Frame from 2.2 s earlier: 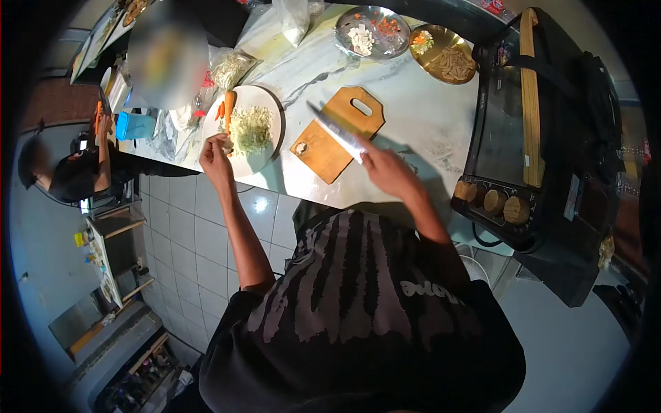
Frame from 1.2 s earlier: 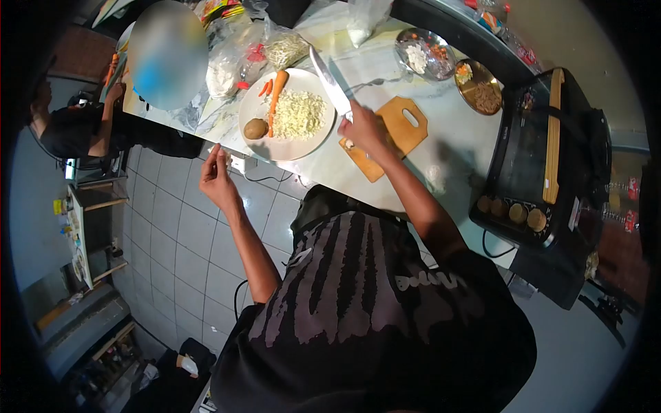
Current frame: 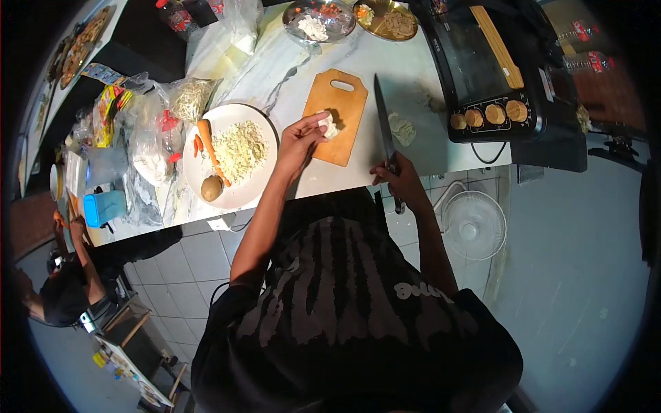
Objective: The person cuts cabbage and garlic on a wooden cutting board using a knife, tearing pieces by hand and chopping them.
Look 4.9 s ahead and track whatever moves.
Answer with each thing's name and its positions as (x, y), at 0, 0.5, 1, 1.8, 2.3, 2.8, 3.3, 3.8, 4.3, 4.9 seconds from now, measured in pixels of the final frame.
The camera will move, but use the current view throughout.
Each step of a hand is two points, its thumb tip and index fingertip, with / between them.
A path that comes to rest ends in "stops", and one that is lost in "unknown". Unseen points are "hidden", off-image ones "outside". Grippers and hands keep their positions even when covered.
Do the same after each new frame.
large kitchen knife: (386, 134) (371, 140) (346, 142) (354, 89) (363, 95) (355, 88) (346, 79) (354, 94) (361, 95) (350, 91)
left hand: (327, 128)/(329, 114) (327, 133)/(327, 108) (325, 136)/(325, 126) (320, 131)/(321, 120) (318, 124)/(313, 125) (327, 128)/(327, 120) (323, 122)/(320, 109) (324, 113)/(327, 102) (327, 117)/(326, 103) (324, 116)/(320, 107)
right hand: (378, 167)/(381, 162) (369, 174)/(372, 167) (362, 183)/(362, 156) (325, 129)/(334, 107) (335, 127)/(346, 111) (335, 118)/(344, 105) (331, 107)/(342, 98) (327, 118)/(339, 112) (334, 122)/(345, 112) (335, 126)/(344, 115)

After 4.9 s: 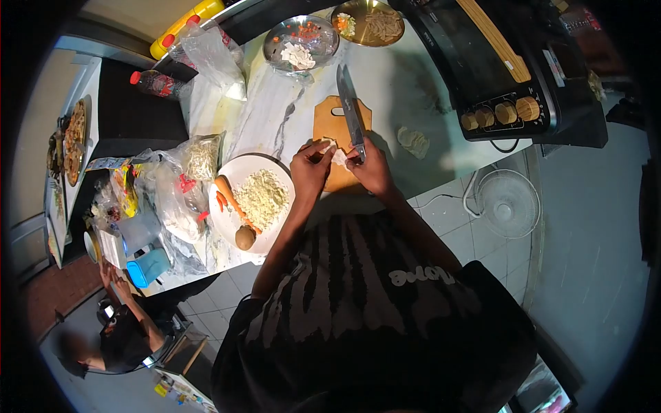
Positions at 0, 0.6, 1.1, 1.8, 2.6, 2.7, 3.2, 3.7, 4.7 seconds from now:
large kitchen knife: (352, 117) (347, 128) (358, 130) (359, 124) (375, 115) (372, 119) (365, 137) (379, 156) (377, 150)
pale cabbage leaf piece: (333, 151) (332, 154) (338, 156) (330, 156) (327, 129) stops
small pale cabbage chunk: hidden hidden hidden (342, 170) (357, 154) (354, 160) (351, 159) (345, 163) (329, 161)
left hand: (333, 150)/(327, 141) (332, 161)/(329, 148) (335, 159)/(333, 150) (335, 159)/(323, 154) (341, 144)/(338, 132) (342, 146)/(340, 137) (345, 158)/(346, 152) (342, 162)/(344, 154) (328, 164)/(324, 152)
right hand: (346, 156)/(352, 143) (350, 168)/(355, 156) (342, 168)/(350, 157) (340, 162)/(350, 156) (355, 147)/(365, 136) (351, 152)/(361, 142) (351, 169)/(363, 160) (365, 186)/(373, 177) (372, 188)/(380, 183)

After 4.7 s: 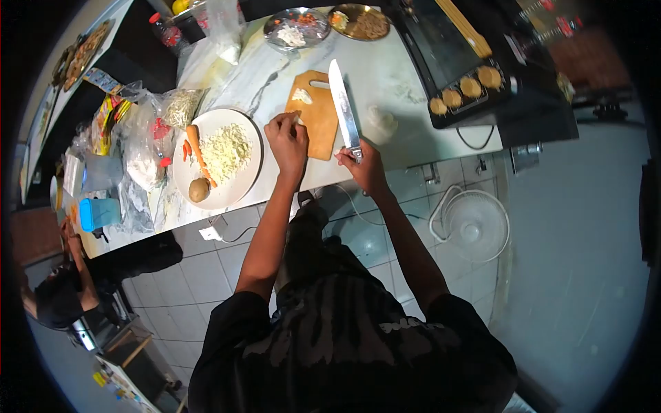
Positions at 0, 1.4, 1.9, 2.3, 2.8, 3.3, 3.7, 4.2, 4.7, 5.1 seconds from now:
large kitchen knife: (346, 116) (340, 146) (337, 142) (339, 148) (337, 148) (336, 143) (334, 144) (334, 142) (334, 139) (333, 145)
left hand: (297, 124)/(296, 110) (314, 128)/(313, 121) (312, 126)/(312, 119) (312, 126)/(312, 119) (311, 126)/(311, 121) stops
right hand: (337, 152)/(345, 149) (362, 189)/(355, 157) (361, 190)/(354, 153) (361, 195)/(355, 160) (361, 194)/(353, 159) (360, 189)/(352, 155) (357, 191)/(350, 157) stops

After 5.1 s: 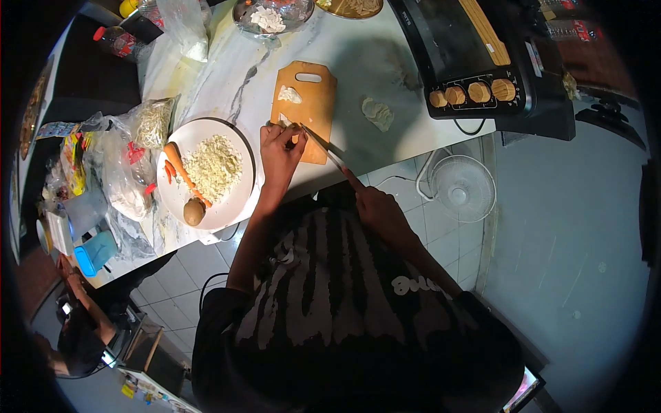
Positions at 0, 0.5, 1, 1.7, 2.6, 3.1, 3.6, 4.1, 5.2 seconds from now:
large kitchen knife: (330, 154) (334, 147) (338, 145) (338, 149) (344, 142) (333, 149) (290, 172) (263, 176) (277, 93)
left hand: (302, 134)/(300, 127) (302, 131)/(300, 124) (306, 127)/(304, 116) (307, 123)/(307, 117) (304, 126)/(305, 117) (304, 124)/(304, 117) (241, 146)/(237, 142) (192, 194)/(188, 194) (269, 167)/(263, 160)
right hand: (356, 197)/(348, 164) (361, 191)/(353, 159) (365, 186)/(358, 156) (366, 185)/(356, 157) (370, 179)/(364, 152) (357, 182)/(351, 157) (323, 184)/(307, 162) (299, 184)/(276, 166) (294, 134)/(296, 124)

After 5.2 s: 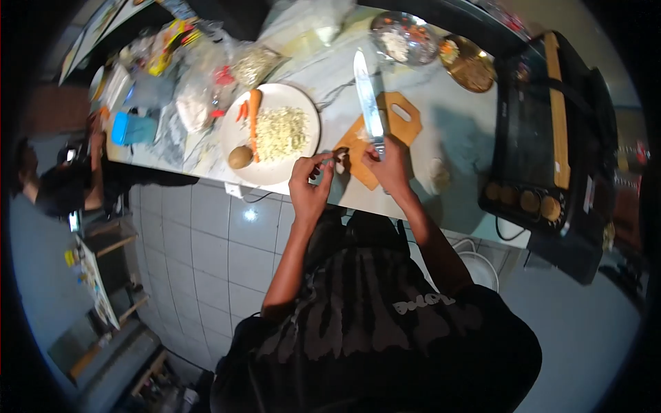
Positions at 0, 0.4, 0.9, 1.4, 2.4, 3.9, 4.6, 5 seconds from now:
large kitchen knife: (371, 108) (283, 134) (396, 138) (381, 160) (345, 156) (399, 114) (408, 178) (373, 158)
left hand: (330, 162)/(329, 153) (292, 201)/(289, 197) (366, 147)/(368, 134) (362, 148)/(364, 136) (292, 123)/(296, 111) (276, 139)/(270, 121) (357, 148)/(362, 135) (357, 149)/(363, 134)
right hand: (364, 150)/(371, 144) (294, 166)/(292, 160) (401, 173)/(402, 151) (391, 205)/(392, 176) (348, 193)/(348, 175) (386, 147)/(396, 143) (396, 221)/(408, 202) (375, 207)/(379, 180)

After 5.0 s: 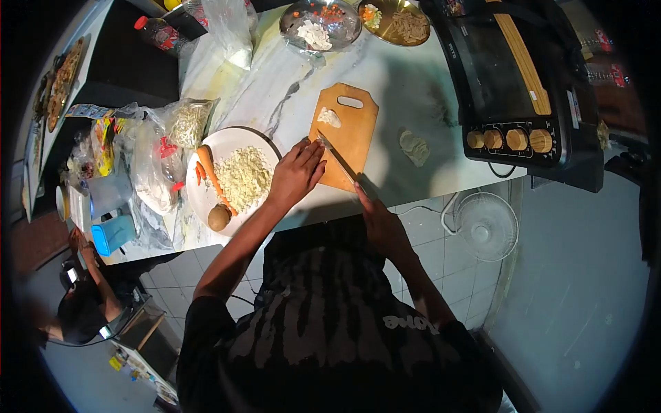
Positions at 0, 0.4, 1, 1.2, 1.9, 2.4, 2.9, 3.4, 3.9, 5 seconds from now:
large kitchen knife: (342, 162) (343, 158) (345, 163) (326, 143) (394, 144) (365, 163) (357, 155) (354, 155) (358, 152) (353, 163)
small pale cabbage chunk: (319, 142) (319, 142) (319, 143) (321, 148) (349, 166) stops
left hand: (322, 161)/(321, 143) (318, 161)/(322, 144) (317, 157)/(321, 144) (320, 160)/(322, 150) (324, 147)/(331, 134) (324, 154)/(323, 141) (325, 153)/(323, 145) (327, 156)/(325, 144) (320, 148)/(317, 142) (317, 151)/(313, 147)
right hand: (365, 209)/(357, 181) (374, 201)/(361, 175) (373, 197)/(360, 172) (359, 186)/(345, 154) (405, 186)/(407, 157) (391, 195)/(384, 169) (393, 185)/(377, 163) (394, 185)/(374, 163) (398, 186)/(379, 162) (388, 196)/(369, 170)

